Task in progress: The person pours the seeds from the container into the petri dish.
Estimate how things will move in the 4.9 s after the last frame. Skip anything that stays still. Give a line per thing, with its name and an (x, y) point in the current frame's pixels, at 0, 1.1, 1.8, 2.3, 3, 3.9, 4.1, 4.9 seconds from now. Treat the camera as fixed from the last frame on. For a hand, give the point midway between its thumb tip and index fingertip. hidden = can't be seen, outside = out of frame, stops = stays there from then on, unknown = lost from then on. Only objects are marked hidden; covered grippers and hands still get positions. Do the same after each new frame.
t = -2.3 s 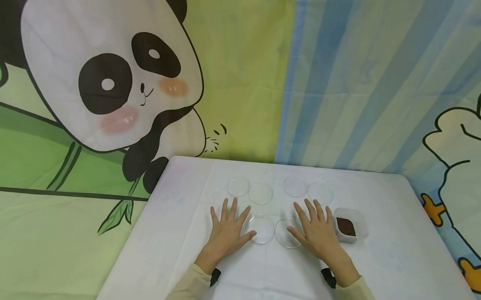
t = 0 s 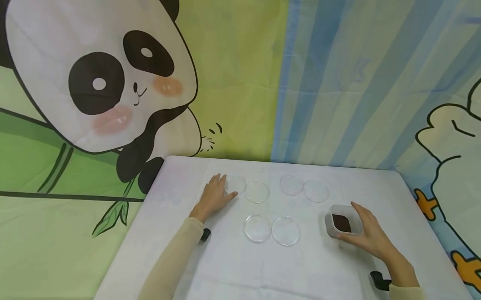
translucent square seed container: (345, 222) (337, 214) (300, 194) (276, 180) (257, 171) (249, 170) stops
right hand: (345, 218) (337, 212) (300, 193) (277, 178) (258, 170) (247, 170) (244, 170) (242, 170)

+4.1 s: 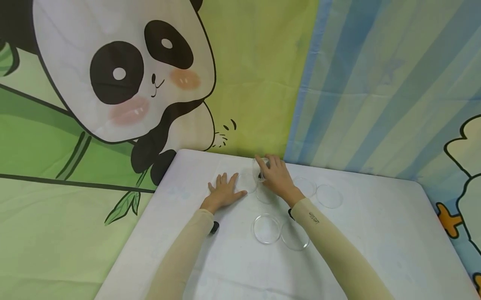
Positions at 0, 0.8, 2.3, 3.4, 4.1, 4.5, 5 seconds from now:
translucent square seed container: (262, 170) (260, 169) (260, 168) (257, 169) (257, 168) (257, 170) (272, 169)
right hand: (257, 169) (255, 169) (253, 166) (249, 167) (250, 167) (255, 169) (271, 168)

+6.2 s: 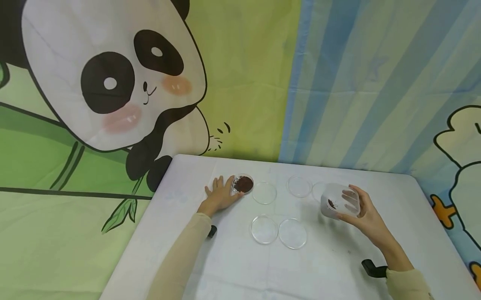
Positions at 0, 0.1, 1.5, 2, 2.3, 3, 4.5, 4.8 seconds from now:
translucent square seed container: (340, 202) (346, 206) (358, 219) stops
right hand: (344, 202) (349, 205) (364, 216) (369, 211) (369, 203) (302, 177) (265, 194) (264, 193)

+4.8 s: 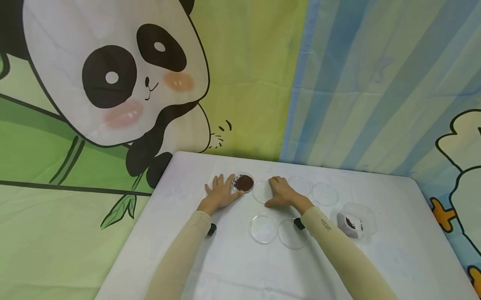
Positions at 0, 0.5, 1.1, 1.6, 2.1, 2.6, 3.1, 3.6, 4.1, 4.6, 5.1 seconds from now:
clear round petri dish lid: (264, 192) (263, 191) (260, 184) (254, 180) (250, 178) (245, 177) (242, 179) stops
right hand: (265, 192) (264, 190) (259, 182) (254, 179) (247, 176) (241, 176) (238, 176) (235, 178) (234, 179) (234, 180) (238, 176)

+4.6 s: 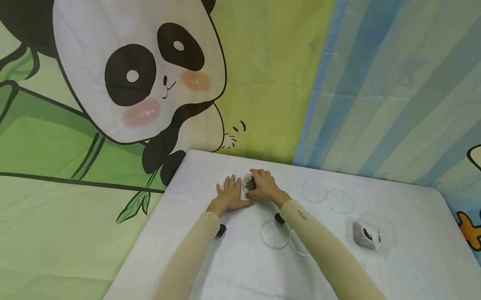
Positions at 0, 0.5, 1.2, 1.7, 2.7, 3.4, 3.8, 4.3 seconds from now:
right hand: (246, 181) (251, 178) (275, 190) (300, 213) (341, 211) (379, 222) (382, 226) (381, 228)

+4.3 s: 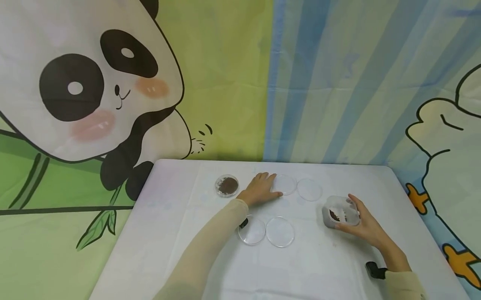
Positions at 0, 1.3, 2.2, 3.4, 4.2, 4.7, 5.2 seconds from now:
translucent square seed container: (342, 212) (337, 195) (315, 175) (303, 173) stops
right hand: (344, 210) (338, 193) (310, 175) (301, 172) (298, 172) stops

